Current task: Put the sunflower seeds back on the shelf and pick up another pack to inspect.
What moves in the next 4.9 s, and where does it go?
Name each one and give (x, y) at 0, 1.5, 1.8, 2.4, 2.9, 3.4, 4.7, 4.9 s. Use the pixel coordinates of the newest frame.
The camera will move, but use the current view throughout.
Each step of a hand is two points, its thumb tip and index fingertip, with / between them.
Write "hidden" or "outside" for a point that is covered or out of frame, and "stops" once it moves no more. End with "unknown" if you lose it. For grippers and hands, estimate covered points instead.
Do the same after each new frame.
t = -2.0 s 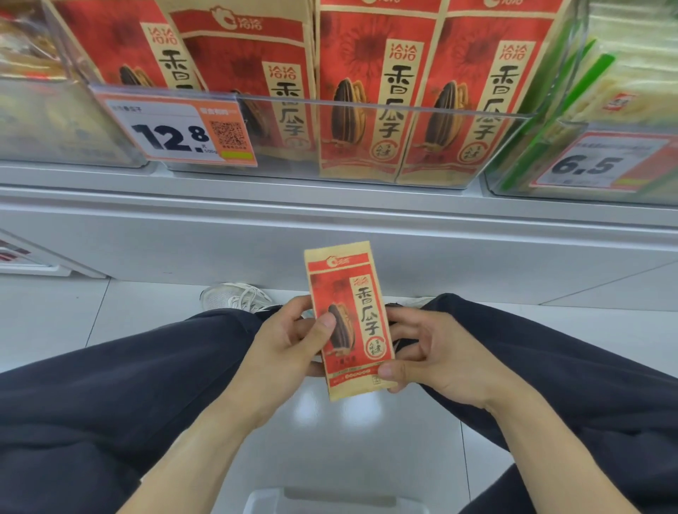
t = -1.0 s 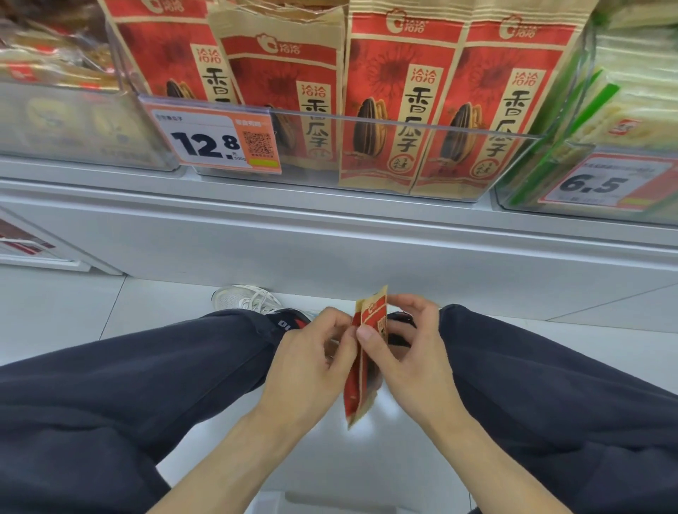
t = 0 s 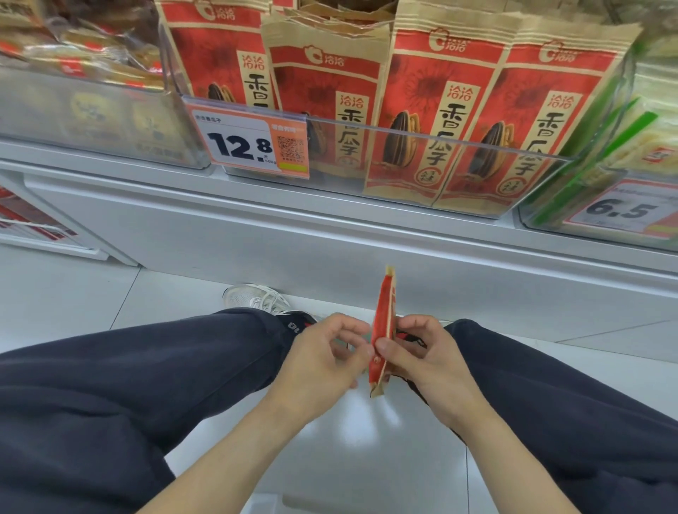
red and tan sunflower seed pack: (383, 332) (378, 322) (368, 333) (373, 341) (364, 359) (359, 371) (369, 311) (367, 312)
left hand: (370, 347)/(370, 331) (374, 348)/(369, 346) (344, 347)/(356, 344) (344, 326)/(350, 318) (384, 327)/(366, 294) (360, 325)/(379, 326) (363, 344)/(374, 320) (360, 345)/(379, 322)
right hand: (372, 345)/(391, 328) (376, 369)/(384, 315) (368, 356)/(387, 311) (391, 325)/(382, 328) (386, 326)/(371, 336) (380, 327)/(368, 345) (380, 355)/(381, 324) (377, 359)/(379, 327)

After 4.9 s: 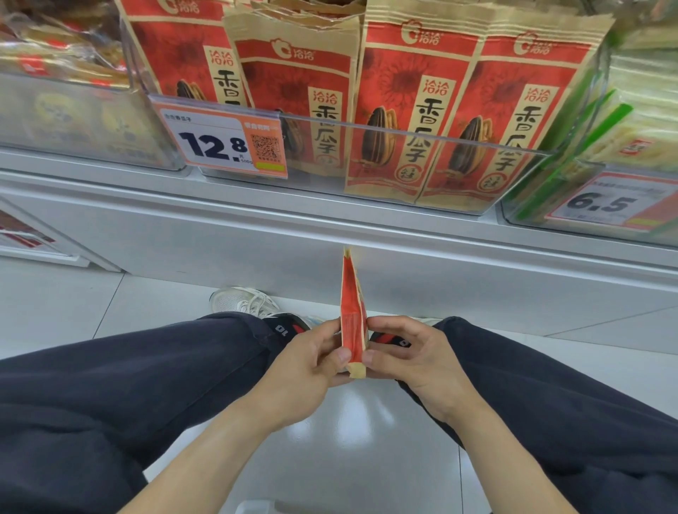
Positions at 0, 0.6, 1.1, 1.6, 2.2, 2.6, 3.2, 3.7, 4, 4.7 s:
red and tan sunflower seed pack: (353, 313) (363, 339) (343, 377) (350, 362) (358, 373) (378, 345) (369, 333) (374, 333) (354, 326) (373, 344)
left hand: (347, 347)/(365, 322) (332, 335)/(348, 348) (325, 328)/(330, 315) (354, 336)/(329, 289) (361, 341)/(350, 301) (379, 380)/(368, 309) (368, 380)/(357, 300) (368, 381)/(358, 305) (383, 367)/(378, 315) (310, 350)/(351, 306)
right hand: (363, 360)/(365, 327) (381, 323)/(377, 320) (358, 344)/(353, 350) (359, 335)/(356, 357) (371, 332)/(365, 355) (401, 314)/(389, 312) (368, 356)/(378, 300) (379, 351)/(384, 299) (369, 340)/(365, 302) (378, 356)/(371, 321)

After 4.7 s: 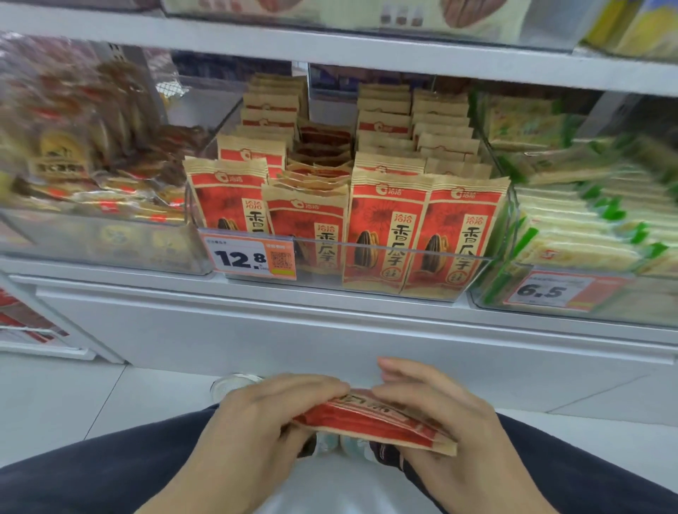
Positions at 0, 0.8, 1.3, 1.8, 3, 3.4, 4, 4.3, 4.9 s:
red and tan sunflower seed pack: (373, 421) (365, 143) (320, 118) (286, 182) (317, 213) (310, 211) (316, 217) stops
red and tan sunflower seed pack: (383, 233) (383, 233) (383, 233) (383, 233) (383, 233) (383, 233) (379, 228) (386, 200) (358, 391)
left hand: (317, 432)/(352, 387) (287, 213)/(287, 165) (296, 204)/(288, 106) (250, 217)/(258, 144) (299, 183)/(266, 120) (300, 178)/(272, 120) (322, 180)/(318, 129) (307, 161)/(308, 122) (333, 316)/(364, 339)
right hand: (377, 431)/(369, 399) (420, 173)/(438, 130) (372, 135)/(373, 84) (324, 168)/(280, 76) (292, 150)/(297, 116) (295, 153)/(306, 153) (383, 205)/(387, 181) (394, 162)/(389, 150) (399, 295)/(365, 312)

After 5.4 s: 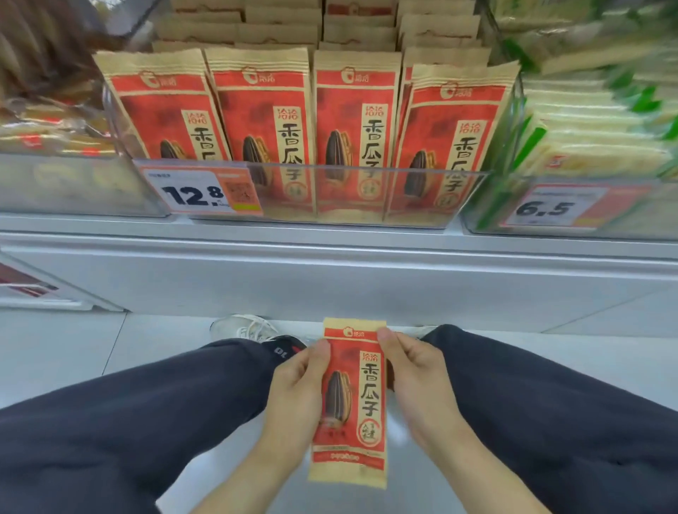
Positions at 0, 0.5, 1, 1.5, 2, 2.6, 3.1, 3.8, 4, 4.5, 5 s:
red and tan sunflower seed pack: (352, 403) (333, 344) (334, 341) (350, 388) (347, 390) (371, 329) (369, 327) (364, 330) (356, 345) (352, 364) (342, 378)
left hand: (328, 342)/(347, 368) (305, 332)/(323, 345) (310, 329)/(317, 337) (351, 353)/(357, 336) (332, 345)/(336, 366) (357, 372)/(356, 377) (350, 374)/(352, 384) (356, 367)/(355, 360) (347, 351)/(344, 346) (337, 352)/(331, 324) (345, 338)/(347, 332)
right hand: (381, 328)/(364, 356) (356, 404)/(349, 373) (364, 372)/(356, 331) (355, 341)/(348, 334) (345, 354)/(344, 350) (369, 344)/(373, 320) (362, 357)/(376, 315) (359, 370)/(371, 318) (347, 385)/(367, 323) (364, 350)/(367, 345) (357, 356)/(346, 348)

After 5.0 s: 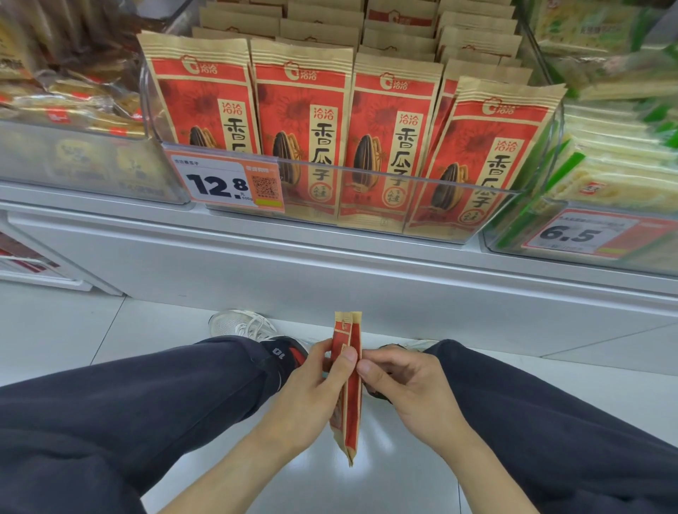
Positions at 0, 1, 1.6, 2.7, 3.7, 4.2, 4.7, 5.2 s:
red and tan sunflower seed pack: (346, 386) (348, 349) (360, 336) (359, 373) (365, 379) (364, 357) (365, 362) (355, 358)
left hand: (354, 345)/(353, 339) (354, 350)/(360, 330) (359, 359)/(369, 333) (333, 355)/(350, 352) (369, 367)/(341, 307) (368, 386)/(349, 311) (369, 388)/(352, 316) (358, 394)/(375, 356)
right hand: (364, 364)/(352, 355) (355, 388)/(355, 349) (375, 368)/(366, 343) (377, 350)/(374, 338) (379, 350)/(373, 340) (374, 372)/(376, 317) (372, 375)/(373, 324) (369, 363)/(376, 321)

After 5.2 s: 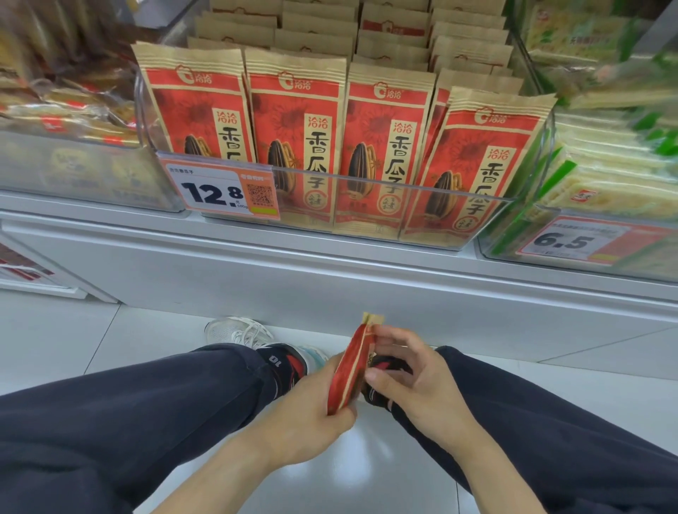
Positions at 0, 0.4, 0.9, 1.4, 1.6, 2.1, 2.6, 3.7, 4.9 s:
red and tan sunflower seed pack: (352, 365) (360, 382) (435, 129) (422, 80) (398, 120) (386, 159) (384, 166) stops
red and tan sunflower seed pack: (380, 149) (380, 149) (380, 149) (380, 149) (380, 149) (380, 149) (390, 150) (353, 405) (342, 376)
left hand: (355, 402)/(371, 363) (338, 397)/(366, 357) (280, 168)/(286, 101) (334, 148)/(319, 62) (324, 147)/(320, 66) (357, 110)/(362, 78) (348, 105)/(360, 104) (314, 355)/(341, 377) (305, 355)/(330, 369)
right hand: (366, 371)/(372, 328) (359, 395)/(359, 372) (504, 148)/(513, 88) (450, 46)/(443, 29) (415, 71)/(424, 69) (382, 91)/(386, 106) (422, 68)/(419, 79) (367, 341)/(350, 352) (374, 381)/(367, 388)

